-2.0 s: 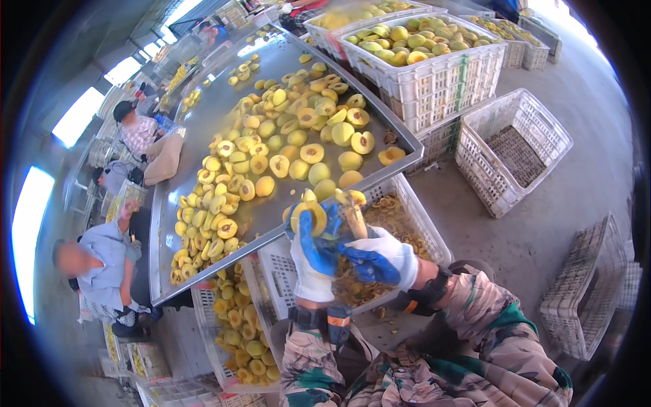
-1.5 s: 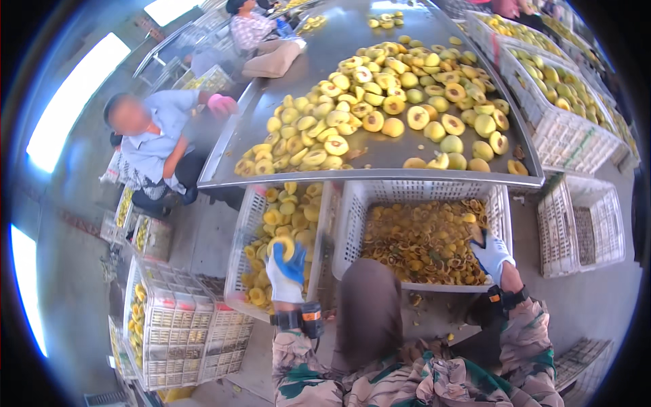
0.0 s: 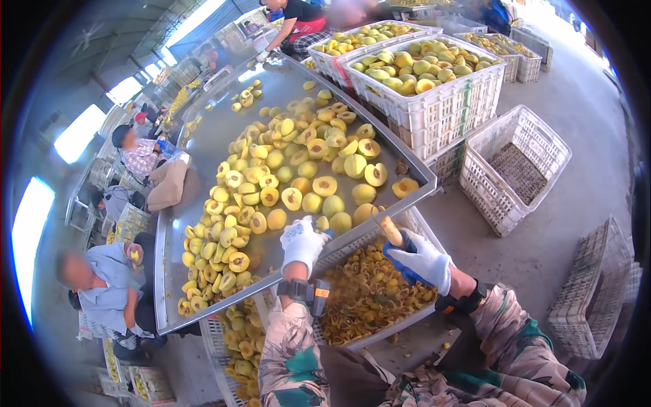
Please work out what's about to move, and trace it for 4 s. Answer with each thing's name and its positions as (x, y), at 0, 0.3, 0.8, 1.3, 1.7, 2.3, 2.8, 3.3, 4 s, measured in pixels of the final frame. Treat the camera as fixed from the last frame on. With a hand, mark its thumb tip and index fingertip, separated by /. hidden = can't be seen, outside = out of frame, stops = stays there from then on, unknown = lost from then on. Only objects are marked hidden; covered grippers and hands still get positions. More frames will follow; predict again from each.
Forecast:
wooden-handled pitting knife: (390, 230) (387, 219) (374, 235) (358, 279) (358, 285) (360, 289) (359, 291) (359, 295) (376, 281)
yellow peach half: (319, 224) (313, 224) (355, 259) (339, 277) (341, 280) (346, 277) (346, 279) (349, 277) hidden
left hand: (327, 232)/(311, 224) (312, 226)/(304, 218) (336, 261)/(338, 239) (308, 269)/(335, 252) (319, 262)/(344, 258) (333, 249)/(354, 258) (315, 258)/(344, 257) (318, 253)/(351, 258) (214, 324)/(216, 326)
right hand: (388, 252)/(390, 249) (382, 240)/(383, 243) (369, 256)/(362, 250) (361, 301)/(370, 285) (363, 307)/(372, 294) (362, 311)/(370, 301) (360, 313)/(363, 311) (360, 314)/(364, 319) (383, 298)/(387, 305)

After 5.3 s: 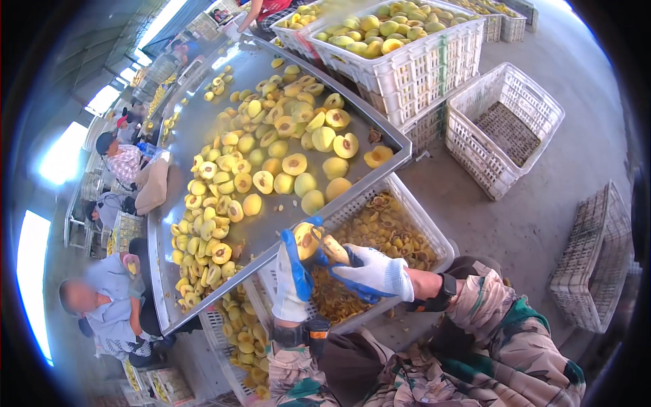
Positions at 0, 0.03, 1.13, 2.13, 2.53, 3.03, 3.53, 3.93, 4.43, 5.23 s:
wooden-handled pitting knife: (333, 248) (333, 249) (336, 250) (345, 257) (341, 258) (335, 257) (331, 265) (347, 248) (349, 231) (399, 178)
yellow peach half: (306, 241) (307, 241) (318, 239) (323, 234) (322, 233) (323, 231) (314, 244) (283, 237) hidden hidden
left hand: (283, 231)/(314, 223) (284, 232)/(314, 224) (291, 234)/(316, 221) (312, 230)/(321, 226) (306, 223)/(324, 227) (297, 215)/(328, 221) (280, 228)/(320, 227) (266, 237)/(282, 236) (198, 345)/(185, 351) (333, 170)/(321, 164)
right hand: (330, 272)/(334, 268) (331, 273)/(334, 269) (333, 276)/(337, 263) (348, 282)/(347, 279) (350, 277)/(352, 280) (351, 273)/(363, 280) (339, 281)/(347, 287) (359, 262)/(368, 271) (358, 244)/(368, 252) (394, 199)/(398, 209)

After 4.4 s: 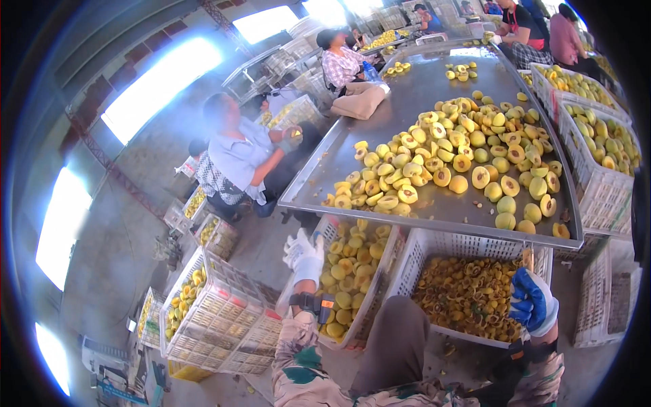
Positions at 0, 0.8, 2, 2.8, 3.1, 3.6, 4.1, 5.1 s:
wooden-handled pitting knife: (528, 258) (574, 253) (507, 259) (495, 266) (489, 268) (500, 261) stops
yellow peach half: (532, 213) (532, 213) (493, 232) (491, 249) (488, 251) (506, 242) stops
left hand: (322, 236)/(302, 229) (530, 214)/(524, 202) (475, 213)/(505, 225) (485, 223)/(499, 246) (486, 221)/(497, 242) (496, 214)/(509, 228) (497, 209)/(505, 219) (501, 211)/(509, 224)
right hand: (525, 272)/(525, 283) (564, 263)/(561, 272) (497, 275)/(499, 268) (487, 285)/(493, 283) (478, 285)/(481, 283) (490, 277)/(498, 276) (485, 279)/(491, 275) (490, 279)/(499, 276)

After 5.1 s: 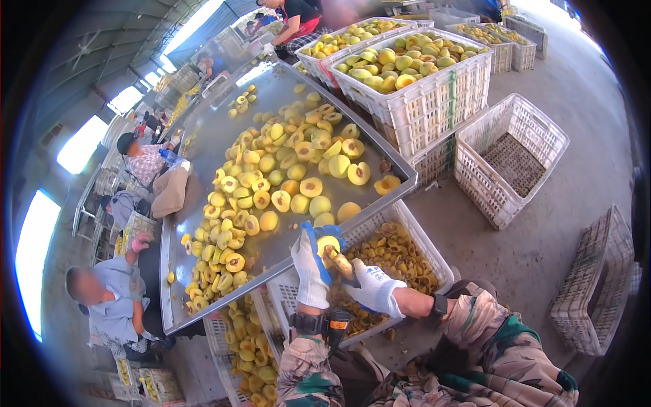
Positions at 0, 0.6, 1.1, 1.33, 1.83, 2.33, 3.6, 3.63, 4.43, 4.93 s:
left hand: (304, 227)/(323, 228) (309, 224)/(324, 231) (316, 224)/(322, 232) (301, 222)/(318, 227) (290, 225)/(315, 221) (301, 226)/(325, 232) (314, 217)/(334, 233) (313, 217)/(332, 232) (309, 224)/(342, 240) (304, 221)/(333, 232)
right hand: (343, 285)/(353, 273) (339, 289)/(348, 280) (338, 287)/(340, 288) (340, 282)/(348, 277) (340, 275)/(352, 265) (336, 289)/(336, 290) stops

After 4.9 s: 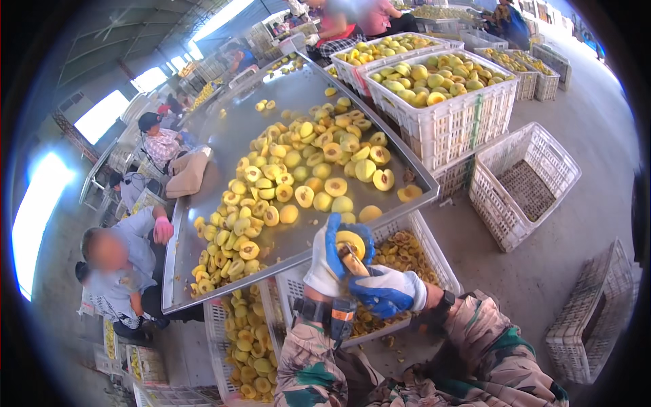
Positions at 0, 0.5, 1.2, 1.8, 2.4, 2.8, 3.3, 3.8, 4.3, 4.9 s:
wooden-handled pitting knife: (353, 264) (376, 259) (372, 268) (356, 265) (356, 261) (352, 267) (353, 275) (351, 277) (390, 252) (413, 226)
yellow peach half: (349, 246) (294, 275) hidden hidden hidden hidden hidden hidden hidden hidden
yellow peach half: (289, 214) (289, 214) (293, 215) (336, 255) (346, 248) (339, 255) (346, 256) (340, 258) hidden hidden
left hand: (330, 215)/(356, 230) (276, 250)/(300, 259) (298, 222)/(288, 205) (321, 254)/(335, 244) (334, 251)/(340, 234) (316, 236)/(340, 235) (325, 231)/(353, 240) (322, 235)/(343, 247) (305, 233)/(291, 213) (357, 194)/(357, 173)
right hand: (354, 282)/(358, 288) (375, 279)/(380, 284) (369, 286)/(377, 286) (349, 284)/(351, 282) (354, 281)/(361, 276) (350, 289)/(357, 284) (352, 295)/(353, 289) (357, 299)/(347, 301) (387, 274)/(387, 275) (406, 242)/(404, 244)

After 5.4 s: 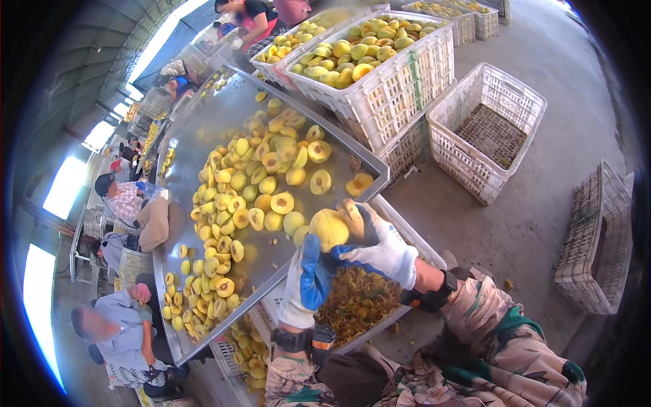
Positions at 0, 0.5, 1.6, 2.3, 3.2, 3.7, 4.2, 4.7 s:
wooden-handled pitting knife: (353, 218) (333, 231) (316, 258) (332, 175) (308, 289) (308, 299) (317, 298) (314, 301)
yellow peach half: (324, 232) (321, 253) (301, 289) (259, 291) (279, 291) (281, 290) (288, 290) (291, 291)
yellow peach half: (338, 226) (332, 244) (320, 272) (333, 190) (344, 169) stops
left hand: (308, 236)/(326, 222) (317, 249)/(319, 235) (290, 280)/(298, 262) (237, 286)/(264, 265) (251, 282)/(278, 264) (249, 285)/(281, 269) (256, 283)/(288, 273) (264, 281)/(295, 270)
right hand: (337, 256)/(343, 207) (330, 280)/(323, 222) (307, 315)/(294, 258) (323, 199)/(336, 173) (318, 314)/(325, 293) (317, 322)/(322, 303) (326, 322)/(323, 304) (325, 318)/(319, 315)

